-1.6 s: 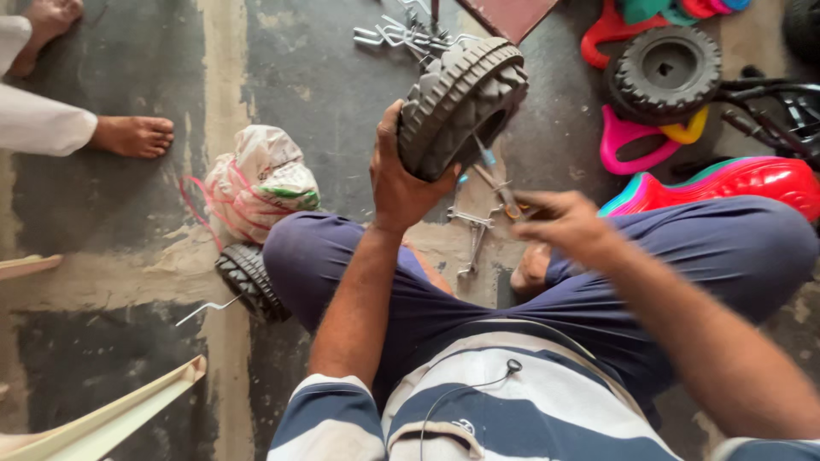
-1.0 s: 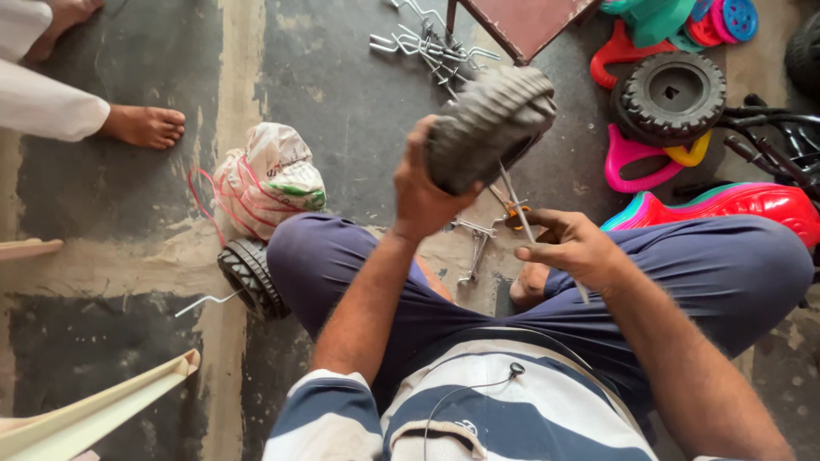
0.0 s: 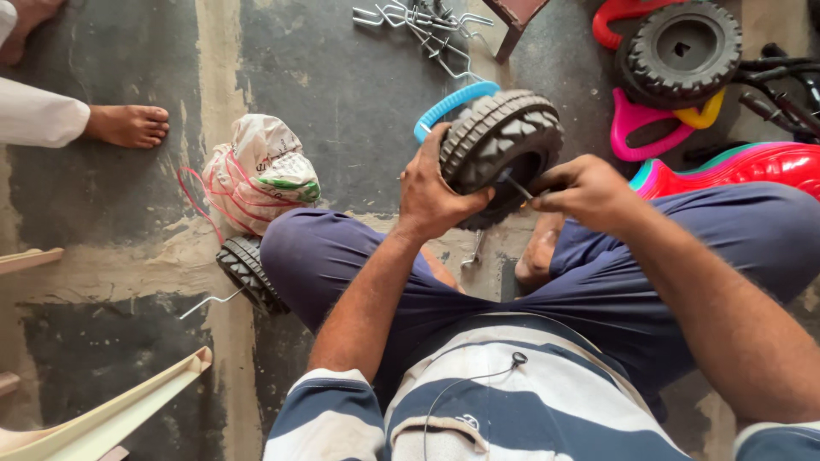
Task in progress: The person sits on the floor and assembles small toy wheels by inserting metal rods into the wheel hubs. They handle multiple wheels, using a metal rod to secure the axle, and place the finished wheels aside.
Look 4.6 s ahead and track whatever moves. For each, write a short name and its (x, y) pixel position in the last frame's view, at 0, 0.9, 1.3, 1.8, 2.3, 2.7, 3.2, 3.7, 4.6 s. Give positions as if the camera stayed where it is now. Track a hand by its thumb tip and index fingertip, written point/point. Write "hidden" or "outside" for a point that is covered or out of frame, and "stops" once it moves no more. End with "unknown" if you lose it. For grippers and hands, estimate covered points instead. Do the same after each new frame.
black toy wheel: (501, 156) (487, 141) (439, 142) (443, 172) (454, 186) (453, 187) (465, 196) (473, 206) (466, 198)
bent metal axle rod: (523, 191) (499, 105) (508, 155) (500, 159) (511, 182) (518, 185) (523, 199) (534, 214) (522, 186)
square metal washer: hidden hidden hidden (568, 185) (577, 177) (546, 185) (484, 198) (492, 209) (481, 197)
left hand: (490, 189)/(452, 122) (500, 257)/(480, 169) (455, 213)/(419, 169) (415, 210)/(416, 176) (425, 219)/(432, 187) (429, 223)/(430, 185) (413, 234)/(440, 199) (417, 244)/(450, 203) (412, 223)/(443, 199)
right hand: (536, 205)/(526, 193) (553, 162)/(531, 177) (537, 203)/(530, 201) (584, 187)/(571, 184) (596, 179)/(583, 157) (562, 192)/(553, 169) (518, 204)/(516, 181) (496, 222)/(497, 193) (484, 205)/(479, 192)

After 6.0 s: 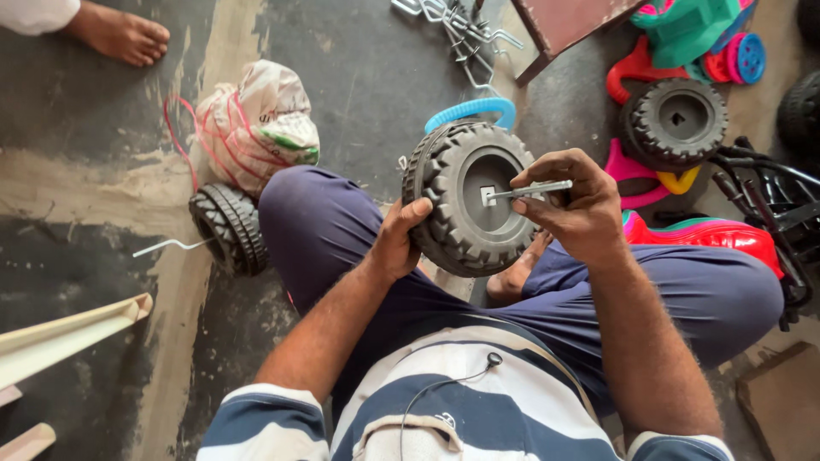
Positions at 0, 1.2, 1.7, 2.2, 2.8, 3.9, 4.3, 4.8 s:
black toy wheel: (471, 197) (485, 202) (480, 198) (471, 186) (218, 209) (267, 208) (270, 200) (267, 195)
bent metal axle rod: (528, 191) (553, 227) (544, 211) (547, 204) (343, 247) (376, 231) (378, 224) (370, 218)
square metal washer: (488, 196) (505, 211) (497, 203) (491, 194) (272, 221) hidden hidden hidden
small steel spanner: hidden hidden hidden hidden (457, 222) (321, 196) (302, 218) (342, 223)
left hand: (422, 202)/(448, 188) (435, 223)/(461, 195) (426, 210)/(454, 188) (419, 216)/(434, 186) (180, 280)/(133, 222) (235, 225)/(245, 158) (242, 215)/(248, 155) (236, 192)/(249, 163)
right hand: (515, 207)/(530, 171) (520, 199)/(535, 194) (501, 207)/(512, 193) (491, 199)/(499, 188) (467, 207)/(456, 203) (367, 151)/(328, 159) (346, 175)/(321, 177) (374, 278)/(354, 255)

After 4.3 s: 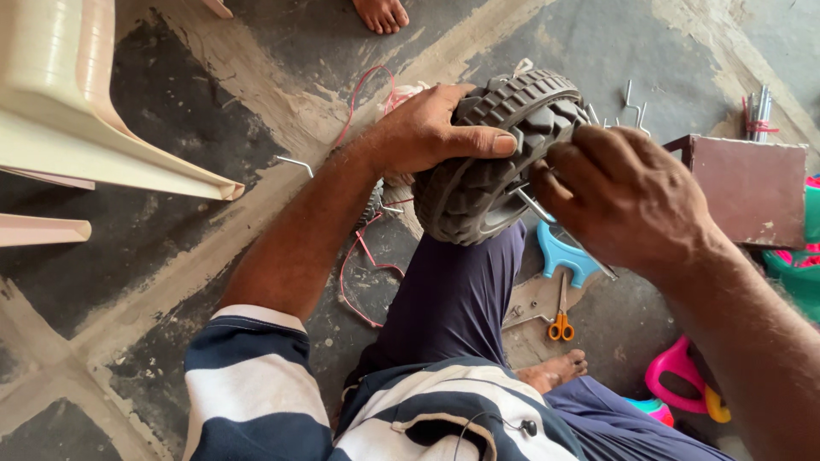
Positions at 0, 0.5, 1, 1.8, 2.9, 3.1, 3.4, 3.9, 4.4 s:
black toy wheel: (497, 156) (501, 151) (518, 155) (521, 163) (519, 152) (528, 158) (527, 162) (521, 160) (531, 168)
bent metal axle rod: (561, 230) (563, 221) (578, 230) (576, 241) (570, 231) (580, 239) (579, 243) (560, 247) (583, 255)
small steel spanner: (525, 183) (504, 214) (516, 209) (599, 216) (569, 196) (575, 189) (564, 187) (538, 207) (562, 201)
left hand: (499, 147)/(492, 119) (512, 130)/(492, 124) (531, 145)/(518, 124) (523, 152)/(515, 129) (517, 140)/(506, 100) (532, 147)/(519, 113) (533, 154)/(519, 122) (511, 146)/(509, 119) (544, 159)/(523, 107)
right hand: (563, 181)/(547, 169) (476, 275)/(481, 245) (474, 257)/(471, 242) (622, 241)/(624, 220) (569, 207)/(588, 220) (590, 192)/(629, 192) (577, 184)/(610, 181) (545, 212)/(533, 222) (590, 196)/(612, 202)

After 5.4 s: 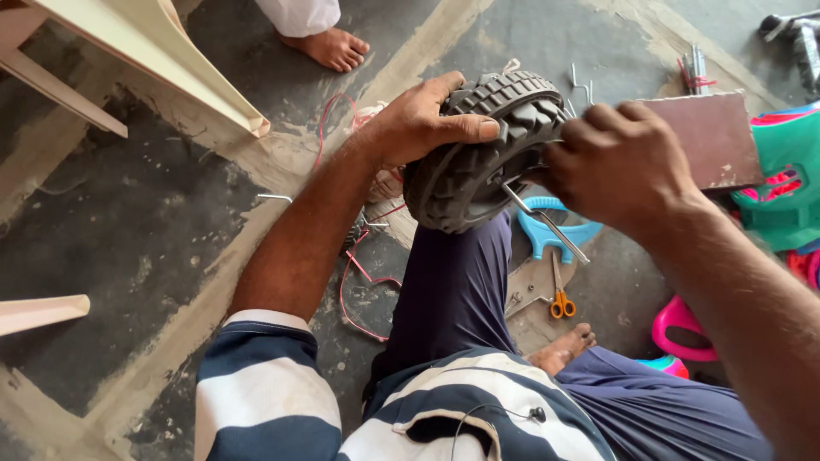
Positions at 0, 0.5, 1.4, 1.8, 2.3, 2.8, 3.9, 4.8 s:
black toy wheel: (486, 151) (484, 154) (472, 153) (472, 153) (475, 156) (472, 161) (468, 156) (465, 150)
bent metal axle rod: (545, 220) (542, 218) (537, 215) (527, 214) (534, 223) (534, 229) (528, 216) (525, 210)
small steel spanner: (525, 175) hidden hidden (529, 170) (508, 182) (499, 184) (518, 169) (501, 183)
left hand: (484, 128)/(462, 85) (506, 134)/(473, 101) (481, 141)/(460, 97) (454, 132)/(433, 87) (469, 137)/(442, 87) (484, 150)/(462, 106) (455, 139)/(438, 96) (448, 136)/(436, 104)
right hand: (535, 173)/(568, 158) (543, 171)/(558, 185) (511, 169)/(546, 151) (546, 170)/(573, 165) (517, 177)/(541, 163) (530, 165)/(551, 163) (502, 178)/(545, 161) (503, 186)/(522, 197)

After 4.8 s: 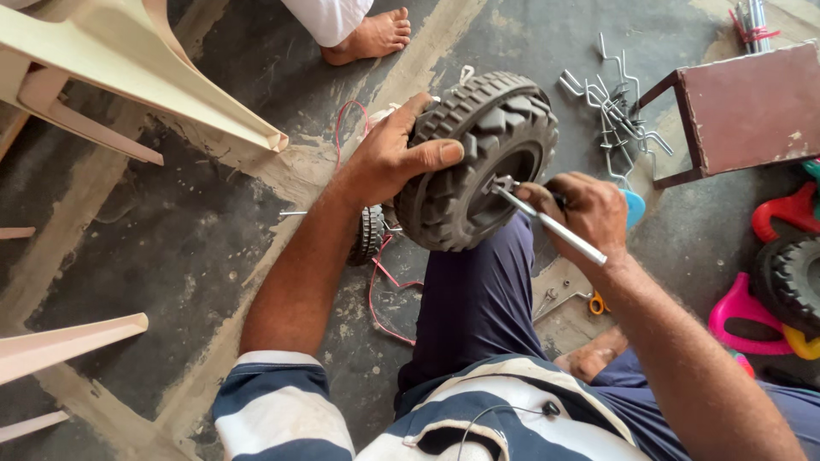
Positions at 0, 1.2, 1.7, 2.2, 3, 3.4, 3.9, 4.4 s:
black toy wheel: (477, 161) (463, 169) (436, 160) (410, 158) (426, 173) (421, 172) (425, 164) (425, 164)
bent metal axle rod: (545, 220) (524, 222) (483, 242) (478, 221) (498, 211) stops
square metal washer: (491, 184) (476, 190) (457, 192) (427, 181) (445, 187) stops
small steel spanner: (523, 187) (527, 197) (503, 300) hidden hidden hidden hidden hidden
left hand: (454, 151)/(446, 114) (430, 155)/(432, 118) (380, 196)/(383, 142) (360, 178)/(341, 125) (388, 175)/(388, 129) (381, 170)/(390, 139) (374, 164)/(383, 126) (374, 167)/(383, 123)
right hand: (524, 191)/(547, 200) (539, 212)/(533, 228) (501, 309)/(508, 316) (520, 265)/(524, 263) (544, 241)/(554, 222) (472, 211)/(478, 200) (451, 218)/(480, 169) (448, 211)/(472, 182)

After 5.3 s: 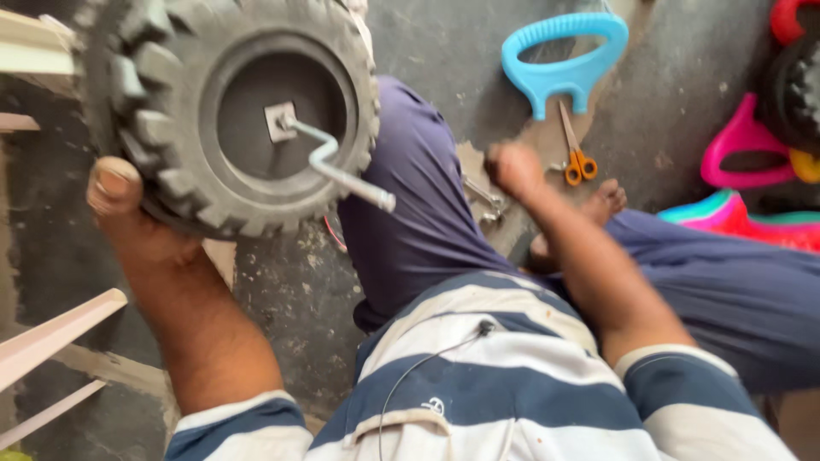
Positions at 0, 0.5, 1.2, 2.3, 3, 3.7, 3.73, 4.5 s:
black toy wheel: (231, 109) (270, 124) (277, 136) (286, 131) (293, 113) (293, 116) (294, 114) (293, 133)
bent metal axle rod: (328, 160) (377, 179) (396, 195) (399, 180) (403, 164) (403, 156) (403, 150) (406, 196)
square metal washer: (281, 122) (300, 146) hidden hidden (325, 138) (325, 136) (324, 131) hidden
small steel spanner: (479, 191) (453, 186) (327, 163) (355, 123) (362, 122) (372, 129) (386, 124) (362, 140)
left hand: (114, 176)/(152, 143) (184, 172)/(186, 77) (230, 164)/(239, 76) (236, 153)/(243, 75) (226, 165)/(235, 87) (237, 157)/(232, 84) (236, 153)/(227, 78) (254, 173)/(250, 83)
right hand: (487, 162)/(494, 163) (479, 184)/(474, 180) (383, 108)/(364, 97) (375, 112)/(406, 74) (371, 110)/(423, 117) (400, 135)/(403, 152) (404, 126)/(416, 142) (376, 132)/(435, 97)

